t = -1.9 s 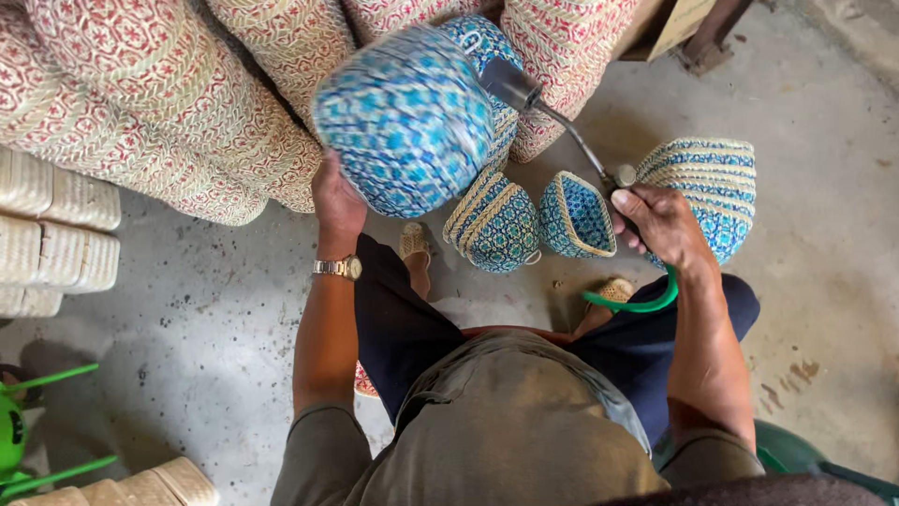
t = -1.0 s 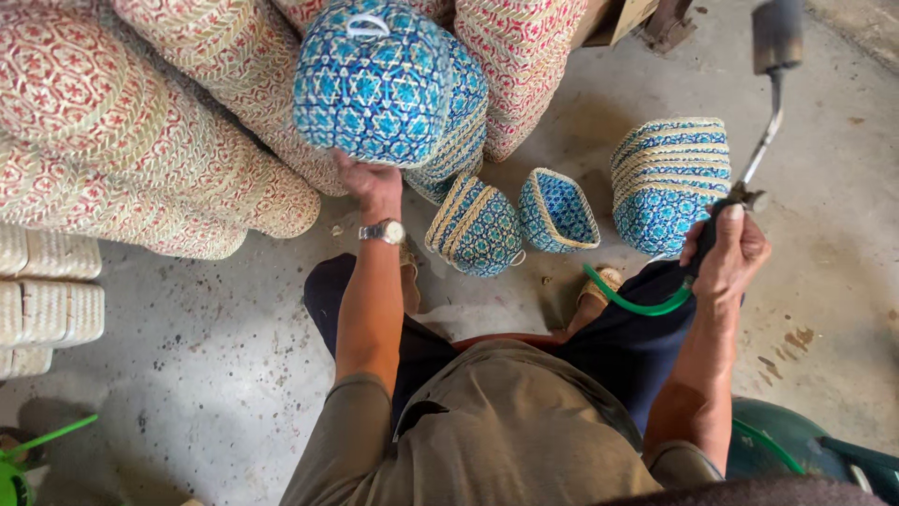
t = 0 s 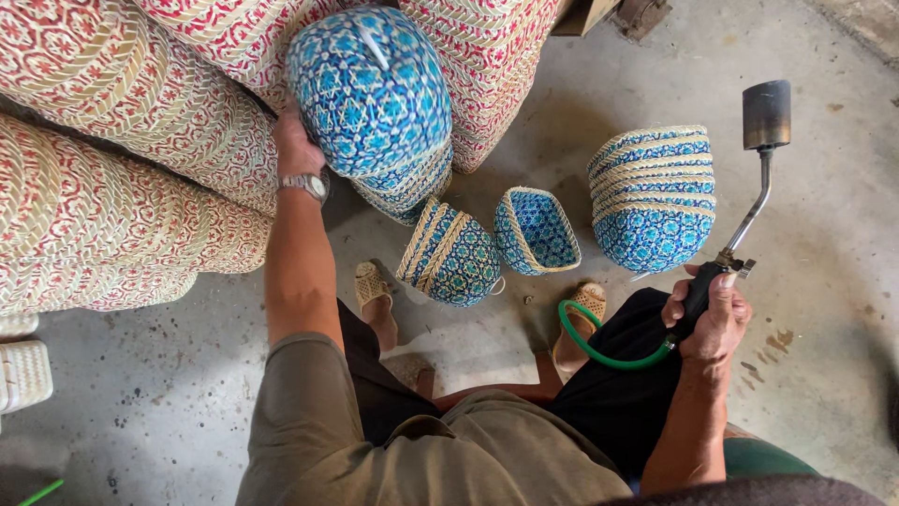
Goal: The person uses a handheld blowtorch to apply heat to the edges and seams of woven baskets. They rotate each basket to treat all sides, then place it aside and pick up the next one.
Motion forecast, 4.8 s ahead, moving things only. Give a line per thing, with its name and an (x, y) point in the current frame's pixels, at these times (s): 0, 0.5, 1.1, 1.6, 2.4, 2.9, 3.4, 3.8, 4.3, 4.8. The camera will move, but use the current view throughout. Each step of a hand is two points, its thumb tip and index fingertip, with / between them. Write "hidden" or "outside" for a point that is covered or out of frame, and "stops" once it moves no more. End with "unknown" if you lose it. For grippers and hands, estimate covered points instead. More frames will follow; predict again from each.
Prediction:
gas blowtorch with green hose: (747, 221) (741, 219) (748, 220) (741, 220) (745, 213) (752, 221) (760, 214) (764, 222) (643, 222) (496, 270)
blue patterned woven basket: (535, 231) (535, 231) (535, 231) (535, 231) (535, 231) (535, 231) (542, 249) (547, 261) (406, 229) (281, 215)
left hand: (290, 95)/(310, 85) (300, 133)/(316, 121) (396, 128)/(330, 74) (402, 93)/(374, 44) (406, 114)/(377, 71) (514, 283)/(515, 256) (528, 287)/(530, 284) (528, 281)/(531, 280) (301, 266)/(311, 271) (125, 302)/(147, 277)
right hand: (729, 279)/(694, 272) (723, 276)/(687, 270) (728, 280)/(693, 272) (724, 275)/(690, 270) (726, 271)/(692, 265) (719, 274)/(699, 268) (723, 271)/(703, 263) (725, 278)/(704, 272) (645, 285)/(627, 289) (543, 319)/(555, 342)

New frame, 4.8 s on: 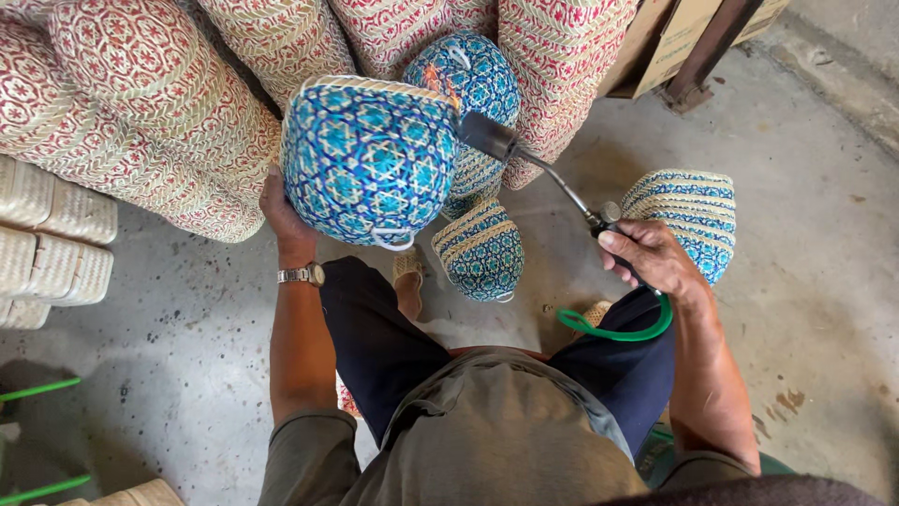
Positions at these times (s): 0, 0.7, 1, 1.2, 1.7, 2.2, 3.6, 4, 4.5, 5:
gas blowtorch with green hose: (569, 190) (538, 219) (524, 228) (546, 203) (569, 181) (562, 182) (516, 188) (545, 188) (512, 177) (522, 211)
blue patterned woven basket: (371, 162) (345, 110) (352, 108) (355, 108) (381, 127) (387, 154) (400, 132) (382, 127) (418, 136) (375, 119)
left hand: (272, 168)/(290, 156) (299, 171)/(314, 145) (300, 174)/(318, 150) (291, 164)/(308, 141) (285, 140)/(301, 151) (310, 132)/(309, 160) (347, 162)/(359, 167) (327, 169)/(331, 162) (382, 178)/(382, 164) (335, 163)/(346, 153)
right hand: (602, 231)/(607, 258) (570, 253)/(580, 274) (561, 262)/(566, 275) (576, 247)/(583, 270) (603, 226)/(610, 250) (598, 218)/(603, 239) (556, 225)/(559, 224) (573, 230)/(585, 244) (547, 222)/(552, 222) (555, 245)/(564, 258)

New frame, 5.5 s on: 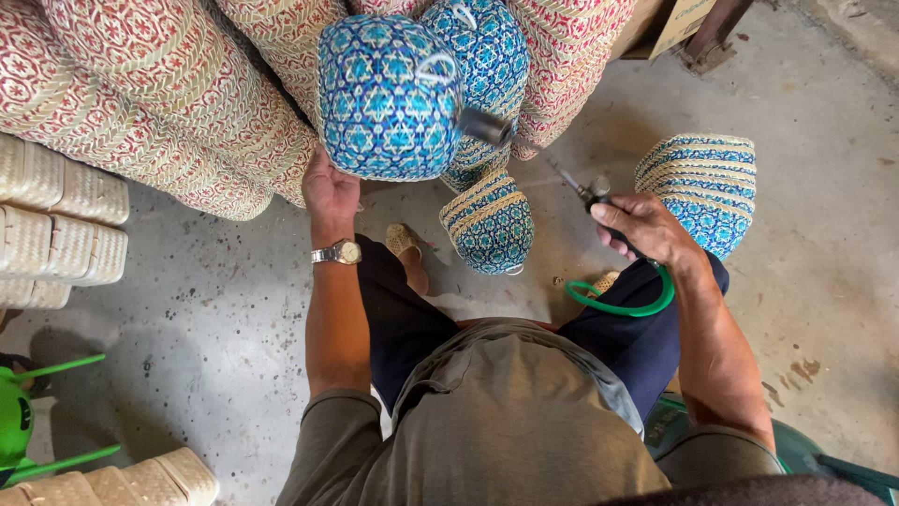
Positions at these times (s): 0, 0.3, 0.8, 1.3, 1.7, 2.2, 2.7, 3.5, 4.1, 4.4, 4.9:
gas blowtorch with green hose: (562, 173) (584, 154) (550, 155) (564, 138) (557, 110) (562, 98) (586, 105) (558, 124) (523, 181) (498, 181) (502, 159)
blue patterned woven basket: (389, 98) (402, 118) (371, 99) (370, 84) (404, 111) (429, 111) (484, 138) (504, 227) (461, 159) (467, 146) (449, 165)
left hand: (315, 145)/(330, 135) (327, 146)/(334, 136) (400, 171)/(400, 149) (396, 196)/(403, 175) (411, 215)/(422, 198) (437, 213)/(447, 195) (512, 241)/(522, 214) (448, 194)/(446, 189) (419, 200)/(419, 195) (431, 204)/(431, 195) (408, 204)/(404, 187)
right hand: (596, 210)/(606, 238) (612, 194)/(614, 215) (581, 195)/(588, 197) (591, 183)/(600, 191) (582, 154)/(589, 166) (568, 157)/(582, 175) (551, 169)/(569, 177) (566, 180)/(586, 172) (542, 228)/(563, 232) (521, 225)/(535, 228) (535, 204)/(548, 203)

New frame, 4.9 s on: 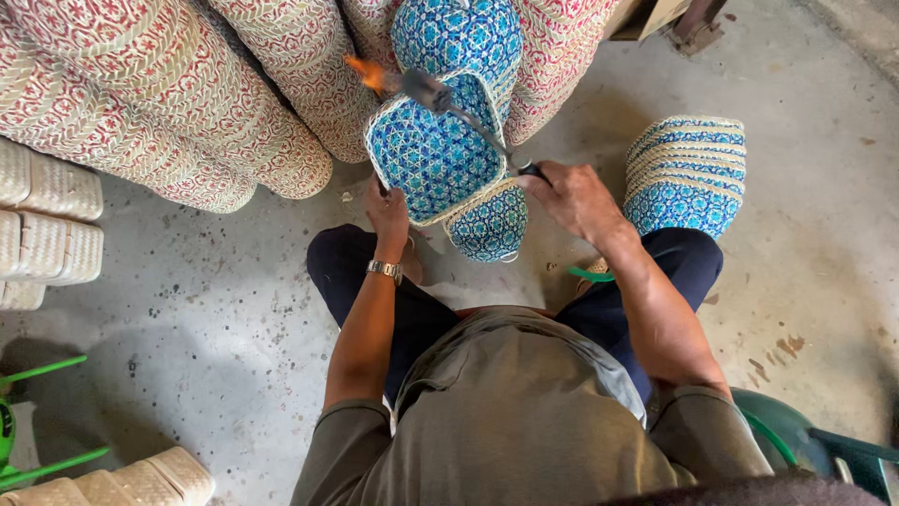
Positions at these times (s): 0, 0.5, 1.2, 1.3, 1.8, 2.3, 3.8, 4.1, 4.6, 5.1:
gas blowtorch with green hose: (489, 138) (514, 147) (477, 161) (459, 175) (488, 158) (496, 170) (549, 118) (543, 140) (509, 138) (609, 123)
blue patterned woven basket: (435, 148) (438, 141) (443, 139) (451, 138) (468, 127) (399, 105) (427, 122) (442, 123) (486, 133) (466, 145)
left hand: (395, 189)/(390, 172) (403, 188)/(402, 183) (400, 180)/(395, 161) (408, 181)/(404, 164) (430, 182)/(428, 169) (392, 167)/(382, 160) (385, 166)/(388, 168) (394, 160)/(394, 169) (430, 152)/(429, 143) (412, 181)/(416, 178)
right hand: (524, 183)/(537, 182) (538, 193)/(553, 193) (509, 203)/(524, 203) (501, 212)/(516, 210) (512, 197)/(525, 202) (524, 208)/(547, 210) (569, 160)/(586, 162) (565, 177)/(583, 180) (536, 184)/(553, 188) (584, 189)/(612, 195)

